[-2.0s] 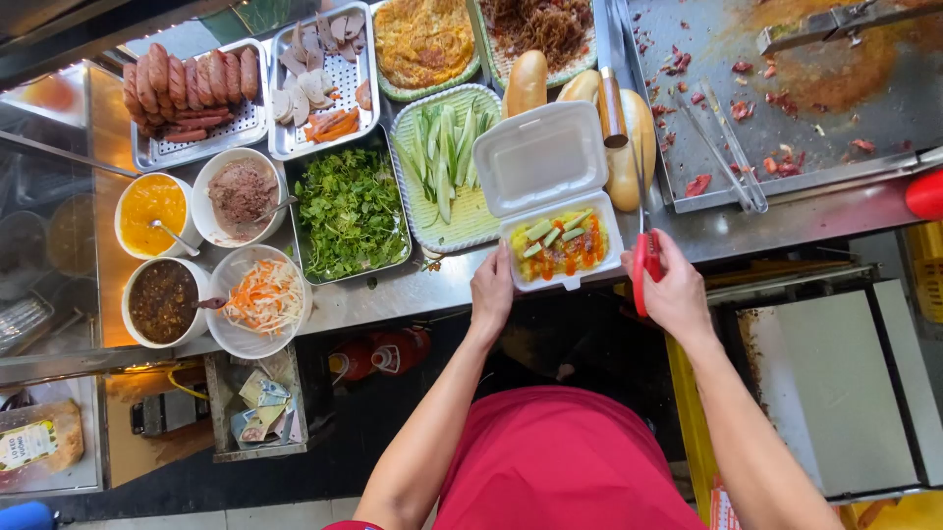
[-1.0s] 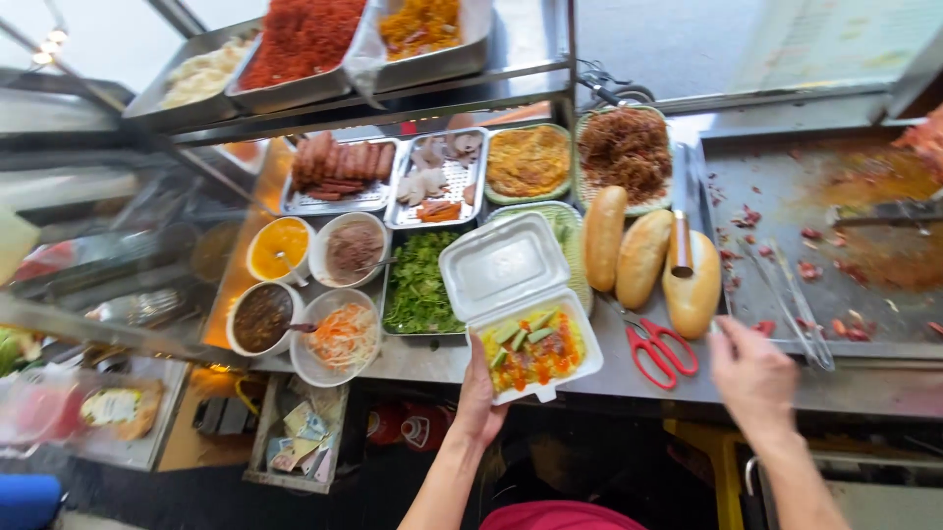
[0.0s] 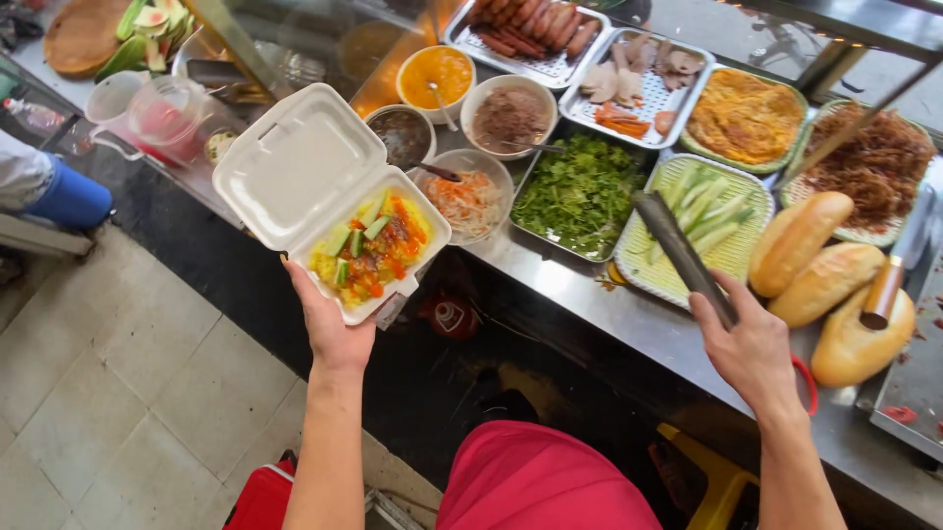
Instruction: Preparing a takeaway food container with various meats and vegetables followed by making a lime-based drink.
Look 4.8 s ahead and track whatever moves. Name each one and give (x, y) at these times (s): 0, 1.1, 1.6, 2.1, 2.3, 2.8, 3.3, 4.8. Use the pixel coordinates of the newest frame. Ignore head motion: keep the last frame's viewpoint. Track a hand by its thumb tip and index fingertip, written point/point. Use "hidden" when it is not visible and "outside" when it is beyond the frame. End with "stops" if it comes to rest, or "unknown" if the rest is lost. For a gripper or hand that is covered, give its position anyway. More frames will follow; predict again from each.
white foam takeaway box: (333, 209) (352, 201) (357, 188) (464, 178) (528, 187) (563, 188) (537, 182) (531, 180)
metal tongs: (685, 262) (396, 203) (396, 214) (639, 238) (709, 262) (738, 276) (731, 266) (714, 265)
left hand: (291, 265)/(332, 231) (303, 236)/(343, 220) (302, 229)/(350, 205) (397, 196)/(445, 187) (459, 196)/(506, 194) (491, 189)/(539, 191) (468, 188)/(515, 190) (463, 187)/(510, 188)
right hand: (693, 298)/(715, 270) (460, 236)/(461, 203) (457, 262)/(462, 217) (643, 287)/(675, 262) (701, 313)/(733, 292) (725, 325)/(754, 308) (720, 314)/(747, 296) (706, 313)/(731, 296)

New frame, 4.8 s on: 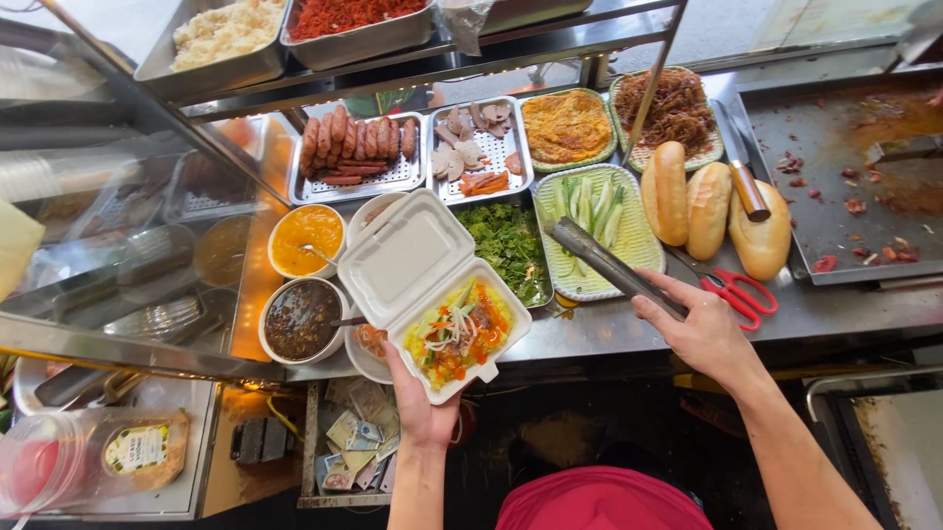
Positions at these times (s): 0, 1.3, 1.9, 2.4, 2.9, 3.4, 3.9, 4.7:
white foam takeaway box: (433, 294) (451, 293) (454, 293) (469, 285) (467, 293) (467, 299) (472, 302) (545, 296)
metal tongs: (617, 269) (624, 277) (623, 274) (628, 281) (630, 282) (627, 287) (627, 292) (718, 341)
left hand: (382, 344)/(420, 311) (398, 339)/(434, 311) (402, 338)/(439, 309) (418, 328)/(452, 301) (415, 333)/(451, 306) (413, 340)/(449, 310) (416, 343)/(455, 315) (486, 312)/(527, 297)
right hand: (638, 301)/(642, 274) (642, 309)/(647, 280) (642, 309)/(649, 278) (649, 313)/(653, 285) (651, 317)/(655, 288) (646, 321)/(649, 291) (647, 323)/(650, 292) (732, 378)/(746, 355)

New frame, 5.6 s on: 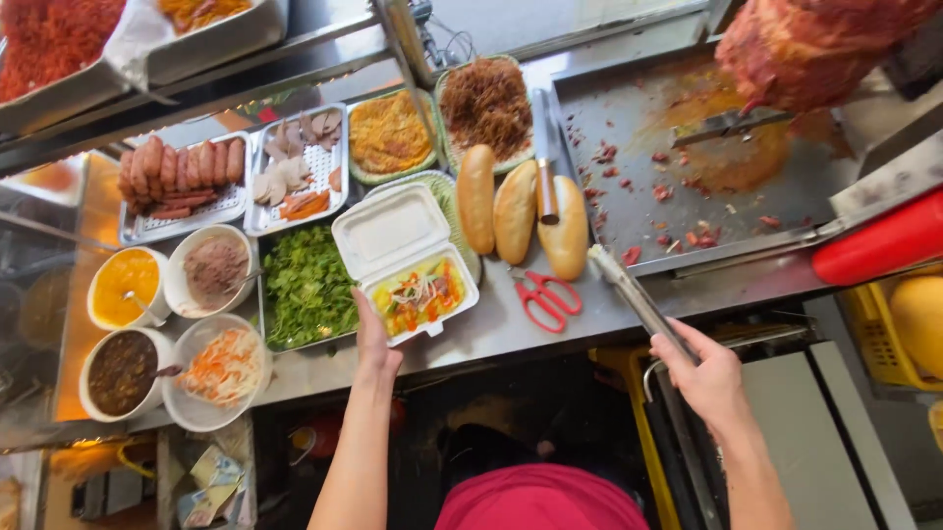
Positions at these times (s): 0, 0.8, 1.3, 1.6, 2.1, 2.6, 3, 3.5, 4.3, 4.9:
white foam takeaway box: (404, 262) (425, 244) stops
metal tongs: (642, 303) (653, 235) (649, 213) (647, 182) (819, 227) (768, 229) (590, 203) (161, 213) (181, 189) (365, 212)
red sausage strips: hidden hidden hidden hidden hidden hidden hidden (113, 227) (148, 201) (287, 213)
left hand: (352, 291)/(383, 277) (382, 277)/(387, 278) (385, 277)/(382, 278) (405, 288)/(400, 285) (456, 293)/(453, 281) (439, 320)/(437, 309) (321, 356)/(337, 346) (234, 466)/(242, 465) (211, 443)/(216, 422) (254, 254)/(276, 244)
right hand: (660, 335)/(667, 314) (667, 261)/(686, 241) (659, 237)/(669, 210) (668, 209)/(672, 182) (833, 250)/(849, 242) (787, 246)/(792, 226) (612, 221)/(618, 195) (181, 220)/(174, 205) (204, 189)/(198, 177) (367, 219)/(370, 197)

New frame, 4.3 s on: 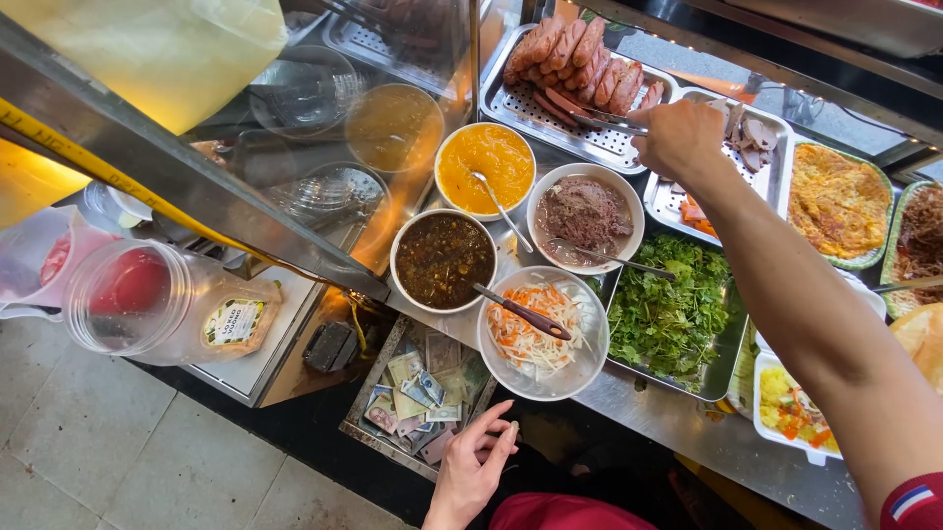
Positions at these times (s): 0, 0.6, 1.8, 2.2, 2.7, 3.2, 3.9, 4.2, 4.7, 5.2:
white foam takeaway box: (803, 375) (803, 375) (803, 375) (803, 375) (803, 375) (803, 375) (803, 375) (788, 384) (825, 391) (936, 440)
red-handled scissors: (884, 521) (884, 521) (838, 528) outside outside outside (858, 523) outside stops
metal tongs: (597, 115) (905, 373) outside outside outside outside outside outside outside outside
red sausage strips: (560, 103) (791, 289) (850, 434) (859, 442) (839, 444) (840, 445) hidden hidden hidden hidden
left hand: (513, 434)/(509, 402) (767, 330)/(753, 312) (831, 414)/(815, 399) (845, 423)/(832, 411) (819, 425)/(808, 415) (824, 435)/(815, 425) (754, 403)/(729, 403) (747, 396)/(724, 411) (816, 429)/(807, 405) (933, 484)/(922, 459)
right hand: (633, 141)/(630, 120) outside outside outside outside outside outside (865, 478)/(834, 452) outside outside

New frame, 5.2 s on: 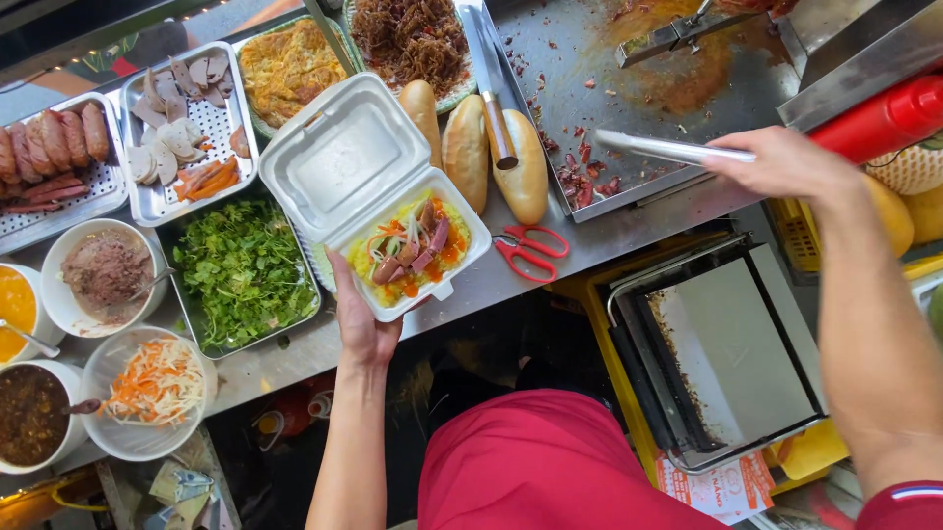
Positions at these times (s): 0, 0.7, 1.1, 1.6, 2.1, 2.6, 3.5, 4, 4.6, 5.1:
white foam takeaway box: (374, 197) (485, 155) (540, 124) (490, 157) (511, 138) (508, 131) (477, 151) (478, 148) (498, 112) (546, 97)
metal tongs: (675, 149) (702, 125) (717, 131) (651, 185) (703, 161) (698, 152) (675, 154) (633, 137) (676, 75) (683, 106)
left hand: (329, 256)/(367, 224) (429, 216)/(467, 190) (477, 182)/(515, 159) (436, 221)/(465, 197) (453, 197)/(487, 175) (450, 192)/(487, 169) (420, 220)/(458, 188) (421, 217)/(458, 185) (440, 175)/(473, 148) (479, 154)/(521, 131)
right hand: (709, 167)/(709, 155) (758, 128)/(737, 115) (765, 148)/(745, 106) (692, 213)/(686, 180) (751, 185)/(741, 148) (751, 177)/(741, 132) (715, 179)/(702, 149) (679, 161)/(665, 127) (713, 97)/(706, 63) (738, 113)/(716, 74)

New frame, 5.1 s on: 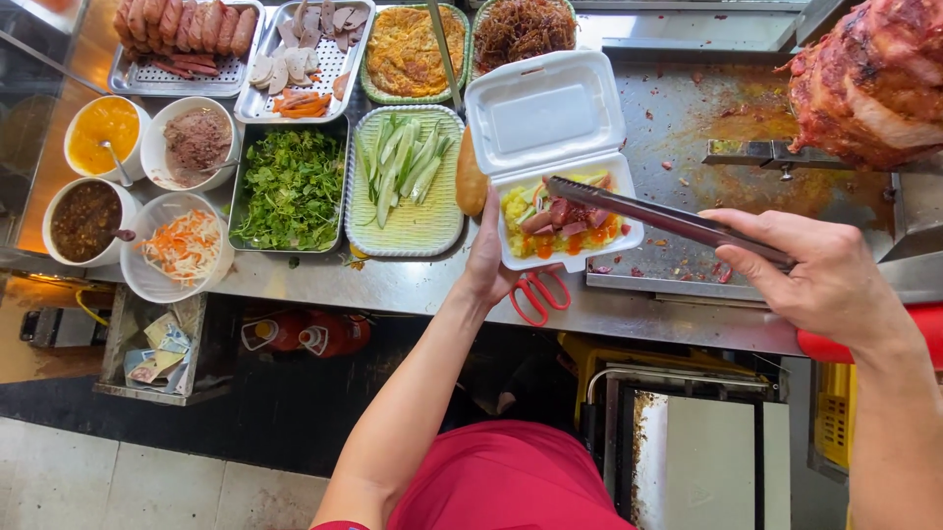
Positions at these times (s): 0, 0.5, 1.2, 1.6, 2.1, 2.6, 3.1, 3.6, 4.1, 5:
white foam takeaway box: (556, 162) (546, 176) (491, 177) (460, 190) (445, 197) (328, 208) (199, 174) (186, 147) (212, 138) (196, 102)
metal tongs: (666, 222) (636, 242) (627, 250) (693, 190) (712, 225) (620, 201) (398, 111) (430, 101) (422, 88) (244, 184)
piece of omelette: hidden hidden hidden hidden hidden hidden hidden hidden (390, 45) (180, 128)
left hand: (486, 187)/(541, 183) (479, 204)/(526, 197) (426, 217)/(481, 203) (400, 226)/(456, 207) (384, 236)/(441, 220) (272, 258)/(331, 230) (140, 221)/(205, 196) (126, 186)/(197, 170) (154, 173)/(219, 157) (149, 150)/(224, 131)
right hand: (720, 253)/(714, 208) (686, 275)/(674, 223) (681, 287)/(673, 237) (725, 237)/(728, 213) (720, 263)/(738, 246) (638, 242)/(653, 220) (405, 140)/(419, 115) (438, 117)/(452, 135) (425, 114)/(443, 108) (245, 212)/(273, 188)

